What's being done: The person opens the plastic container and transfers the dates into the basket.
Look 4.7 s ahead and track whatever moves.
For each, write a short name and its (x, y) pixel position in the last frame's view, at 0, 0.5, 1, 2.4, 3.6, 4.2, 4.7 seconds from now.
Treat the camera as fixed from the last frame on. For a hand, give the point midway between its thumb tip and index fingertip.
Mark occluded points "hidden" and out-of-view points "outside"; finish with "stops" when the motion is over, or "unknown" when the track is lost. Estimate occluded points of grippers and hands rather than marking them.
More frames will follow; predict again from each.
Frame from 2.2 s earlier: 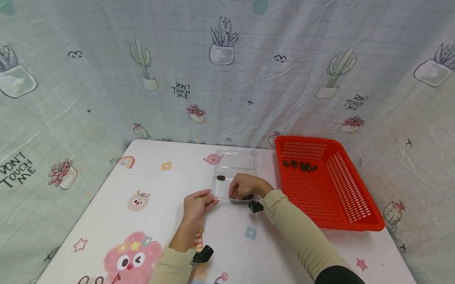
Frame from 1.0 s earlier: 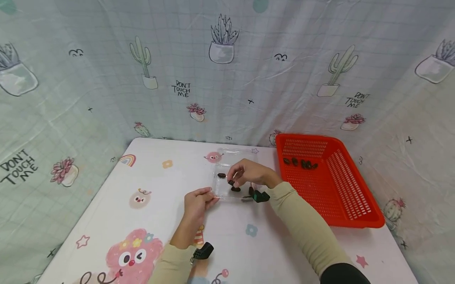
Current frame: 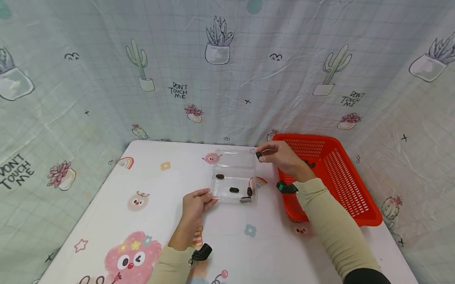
dark brown date: (259, 155) (277, 148) (287, 148) (285, 159) (285, 166) (284, 171) (284, 171)
right hand: (257, 155) (275, 150) (285, 148) (285, 159) (285, 166) (288, 163) (284, 148)

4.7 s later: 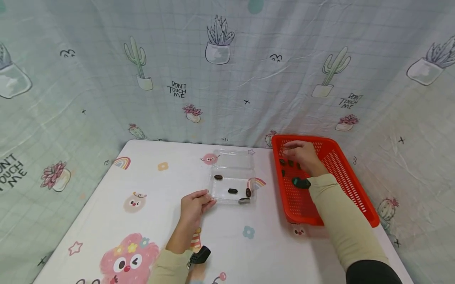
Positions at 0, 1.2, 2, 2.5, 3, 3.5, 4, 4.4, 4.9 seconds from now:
dark brown date: (218, 177) (218, 177) (218, 177) (217, 181) (218, 179) (223, 171) (238, 160) (254, 153) (268, 151)
right hand: (283, 149) (238, 151) (217, 179) (215, 184) (214, 183) (219, 173) (235, 161) (251, 153) (265, 151)

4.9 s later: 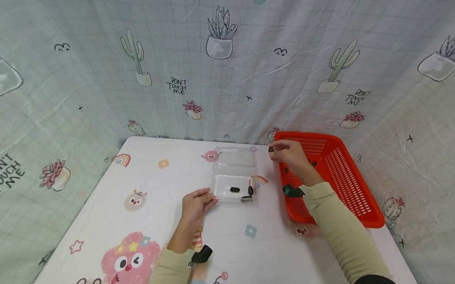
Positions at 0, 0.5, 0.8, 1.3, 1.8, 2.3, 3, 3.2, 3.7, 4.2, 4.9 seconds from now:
dark brown date: (271, 149) (282, 149) (287, 151) (296, 153) (298, 159) (294, 163) (292, 169) (291, 170) stops
right hand: (268, 150) (281, 151) (286, 151) (295, 154) (297, 160) (294, 163) (293, 166) (293, 166) (290, 151) (260, 150) (228, 183)

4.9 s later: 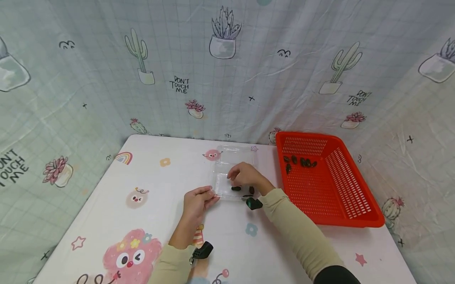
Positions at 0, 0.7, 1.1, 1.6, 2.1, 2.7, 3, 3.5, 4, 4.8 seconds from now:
dark brown date: (236, 189) (234, 187) (233, 187) (232, 184) (232, 169) (252, 157) (264, 152) (285, 152) (296, 154) (304, 159)
right hand: (229, 183) (232, 189) (231, 189) (229, 185) (229, 169) (250, 156) (262, 150) (283, 148) (296, 149) (303, 153)

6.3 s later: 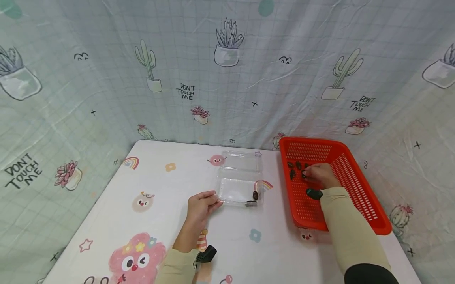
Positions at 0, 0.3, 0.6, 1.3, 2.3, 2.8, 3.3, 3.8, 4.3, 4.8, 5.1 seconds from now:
slender dark brown date: (251, 203) (251, 203) (251, 203) (251, 203) (251, 203) (251, 203) (248, 201) (244, 200) (241, 195) (246, 183) (253, 175)
right hand: (303, 172) (304, 171) (303, 163) (275, 152) (245, 180) (244, 195) (248, 200) (243, 201) (238, 193) (243, 181) (250, 174)

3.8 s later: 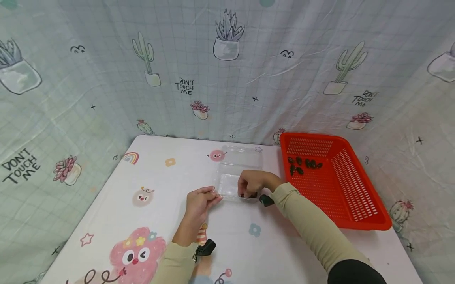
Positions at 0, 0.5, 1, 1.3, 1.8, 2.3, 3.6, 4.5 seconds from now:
slender dark brown date: (244, 196) (241, 191) (246, 179) (253, 171) (269, 166) (285, 162) (306, 162) (310, 168)
right hand: (243, 197) (237, 189) (242, 177) (250, 170) (267, 163) (283, 158) (305, 157) (311, 163)

